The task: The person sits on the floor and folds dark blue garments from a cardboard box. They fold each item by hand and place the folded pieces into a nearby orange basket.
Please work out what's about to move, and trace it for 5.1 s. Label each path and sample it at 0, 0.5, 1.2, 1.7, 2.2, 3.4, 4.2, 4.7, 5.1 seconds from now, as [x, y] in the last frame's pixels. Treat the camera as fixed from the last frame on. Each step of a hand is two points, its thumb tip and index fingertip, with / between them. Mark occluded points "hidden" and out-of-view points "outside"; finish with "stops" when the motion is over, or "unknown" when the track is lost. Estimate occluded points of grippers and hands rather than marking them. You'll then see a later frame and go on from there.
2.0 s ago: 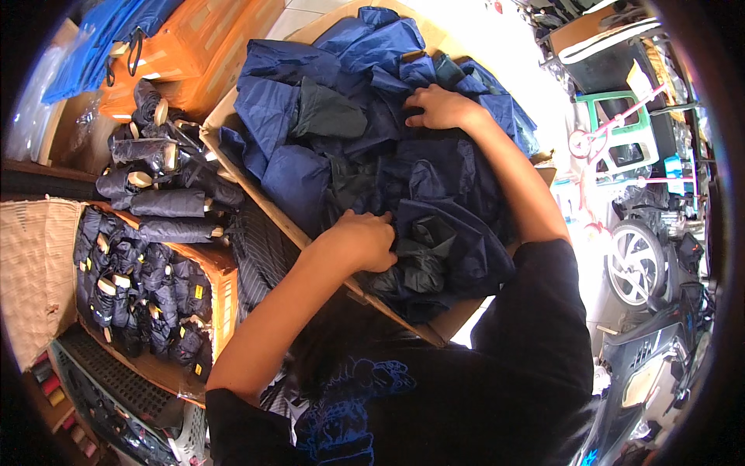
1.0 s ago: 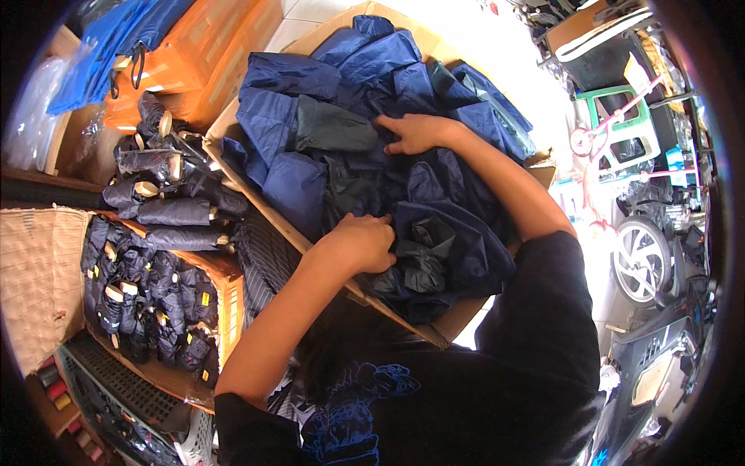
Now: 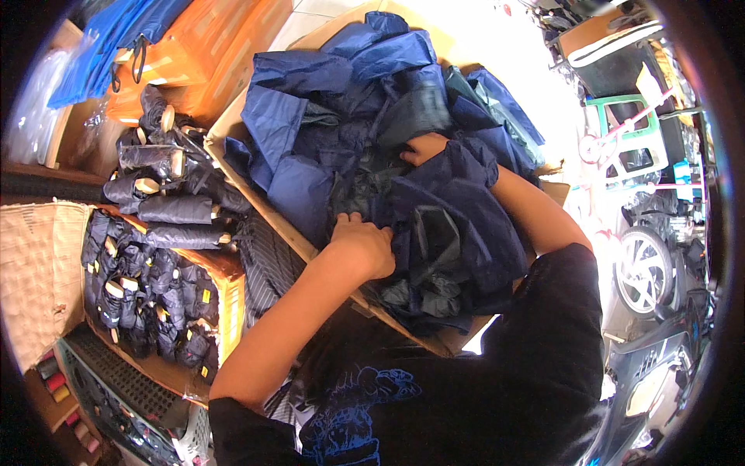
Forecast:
pile of navy and grey fabric sleeves: [387, 169] [390, 168] [389, 160] [392, 163] [397, 166] [393, 173] [391, 177] [392, 178] [398, 182]
left hand: [388, 256]/[378, 234] [390, 255]/[384, 227] [415, 191]/[388, 172] [407, 213]/[388, 193] [408, 235]/[390, 226] [401, 254]/[389, 232] [401, 258]/[390, 240] [404, 262]/[391, 245] [372, 192]/[361, 157]
right hand: [403, 159]/[399, 144] [416, 123]/[410, 114] [416, 229]/[389, 212] [398, 143]/[400, 120] [439, 180]/[433, 179] [361, 120]/[326, 87] [362, 149]/[345, 131] [337, 162]/[313, 138] [385, 198]/[366, 195]

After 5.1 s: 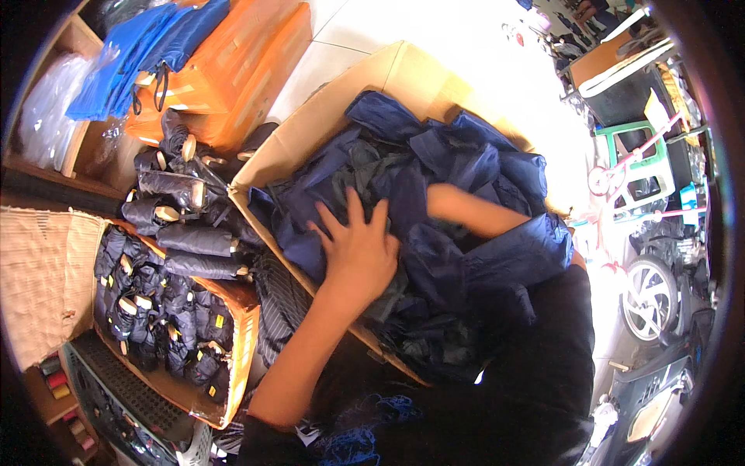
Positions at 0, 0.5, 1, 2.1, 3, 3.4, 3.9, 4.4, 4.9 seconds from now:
pile of navy and grey fabric sleeves: [407, 227] [405, 227] [397, 227] [400, 222] [399, 225] [399, 225] [402, 224] [400, 232] [378, 339]
black fabric sleeves: hidden hidden hidden hidden hidden [361, 140] [354, 144] [359, 118] [364, 204]
left hand: [383, 240]/[374, 205] [392, 288]/[402, 259] [396, 289]/[403, 253] [401, 287]/[398, 262] [402, 290]/[407, 252] [401, 290]/[401, 260] [397, 292]/[402, 259] [397, 277]/[391, 247] [386, 290]/[230, 117]
right hand: [395, 241]/[377, 237] [385, 207]/[388, 202] [367, 181]/[360, 170] [400, 135]/[401, 126] [373, 151]/[363, 139] [381, 196]/[370, 188] [372, 149]/[366, 131] [401, 114]/[405, 116] [411, 126]/[395, 135]

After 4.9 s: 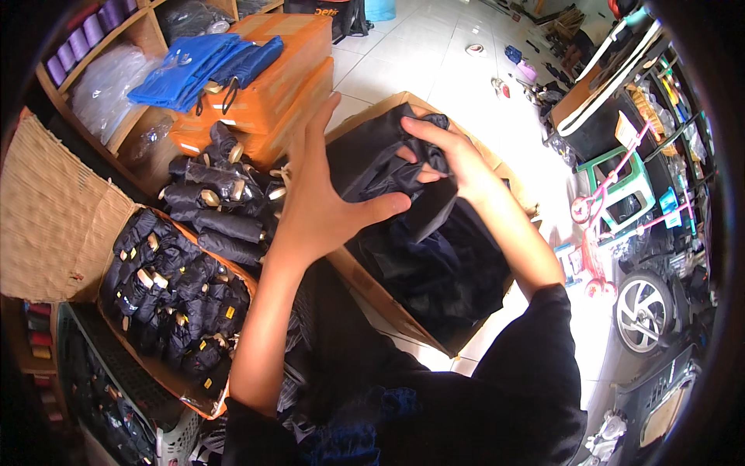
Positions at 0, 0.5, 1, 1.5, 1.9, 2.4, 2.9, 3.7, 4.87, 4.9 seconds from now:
pile of navy and grey fabric sleeves: [436, 262] [436, 262] [436, 262] [407, 235] [419, 230] [409, 221] [407, 220] [408, 230] stops
black fabric sleeves: [384, 163] [281, 290] [306, 334] [306, 312] hidden hidden hidden hidden hidden hidden
left hand: [396, 202]/[333, 97] [287, 297]/[264, 250] [297, 345]/[283, 316] [305, 330]/[299, 325] [388, 206]/[369, 176] [395, 295]/[378, 265] [385, 260]/[376, 219] [398, 303]/[390, 283] stops
right hand: [409, 117]/[402, 125] [359, 126]/[340, 123] [385, 207]/[359, 175] [427, 259]/[415, 249] [381, 228]/[359, 214] [366, 171]/[371, 161] [408, 255]/[398, 253] [399, 216]/[395, 206] [397, 184]/[393, 180] [398, 182]/[394, 178]

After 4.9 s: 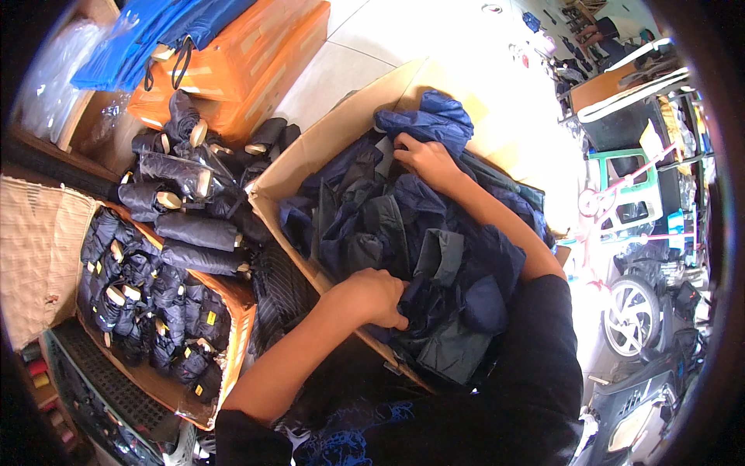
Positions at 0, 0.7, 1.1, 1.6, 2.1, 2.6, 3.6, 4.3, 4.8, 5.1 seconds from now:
pile of navy and grey fabric sleeves: [417, 231] [423, 240] [455, 273] [455, 273] [455, 273] [445, 227] [429, 240] [428, 243] [429, 245] [449, 263]
black fabric sleeves: [370, 169] [382, 156] [384, 172] [275, 368] [276, 378] [281, 362] stops
black fabric sleeves: hidden hidden hidden hidden hidden hidden hidden [372, 229] [370, 167] [373, 165]
left hand: [402, 327]/[389, 299] [403, 312]/[392, 276] [421, 331]/[435, 278] [280, 376]/[274, 354] [239, 351]/[240, 336] [369, 263]/[354, 224] [407, 332]/[400, 319] [406, 331]/[401, 320] [419, 319]/[402, 290] [461, 302]/[453, 282]
right hand: [405, 165]/[401, 159] [403, 133]/[405, 124] [451, 107]/[445, 105] [234, 327]/[208, 305] [273, 305]/[269, 304] [399, 275]/[383, 260] [354, 207]/[349, 198] [363, 229]/[356, 219] [392, 144]/[399, 134] [445, 131]/[448, 110]

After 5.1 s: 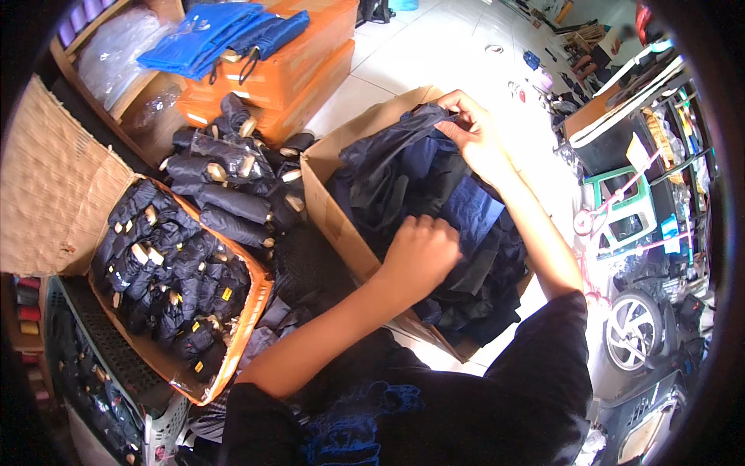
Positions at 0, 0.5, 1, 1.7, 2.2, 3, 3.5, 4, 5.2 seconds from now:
pile of navy and grey fabric sleeves: [442, 227] [442, 227] [442, 227] [443, 235] [430, 226] [429, 228] [426, 234] [429, 237] [440, 227]
black fabric sleeves: [384, 157] [329, 254] [315, 325] [314, 327] [314, 327] [314, 327] [314, 327] [314, 327] hidden
black fabric sleeve: hidden hidden hidden hidden hidden hidden [372, 236] [381, 172] [308, 329]
left hand: [455, 262]/[447, 243] [317, 274]/[315, 253] [277, 345]/[268, 337] [287, 316]/[280, 302] [441, 310]/[430, 280] [436, 330]/[429, 303] [422, 326]/[430, 305] [424, 320]/[430, 297] [332, 378]/[314, 341]
right hand: [433, 124]/[434, 109] [339, 229]/[329, 205] [305, 314]/[295, 300] [438, 246]/[433, 226] [376, 181]/[370, 161] [367, 215]/[351, 204] [375, 230]/[368, 223] [419, 156]/[423, 153] [438, 245]/[419, 222]

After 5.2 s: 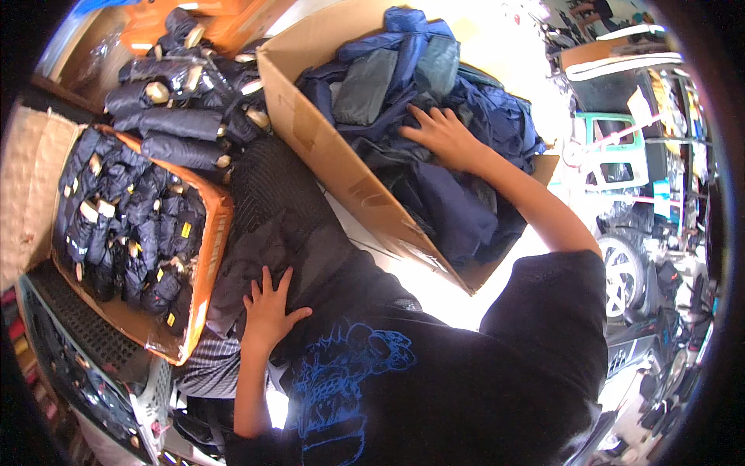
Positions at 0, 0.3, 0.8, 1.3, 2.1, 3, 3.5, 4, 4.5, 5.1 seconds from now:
pile of navy and grey fabric sleeves: [431, 134] [425, 140] [420, 149] [416, 132] [411, 134] [410, 136] [408, 134] [421, 129] [410, 129] [403, 131]
black fabric sleeve: [279, 256] [328, 250] stops
left hand: [310, 312]/[287, 269] [315, 299]/[305, 264] [418, 234]/[433, 213] [371, 97]/[376, 64] [328, 117]/[322, 102] [347, 123]/[349, 96] [349, 121]/[345, 100] [421, 86]/[435, 60] [367, 178]/[337, 164] [326, 164]/[321, 138]
right hand: [426, 155]/[405, 127] [434, 73]/[422, 47] [488, 122]/[475, 107] [440, 180]/[412, 130] [403, 202]/[381, 154] [384, 221]/[358, 195] [402, 177]/[388, 137] [404, 127]/[395, 114] [405, 130]/[408, 107] [383, 157]/[369, 130]

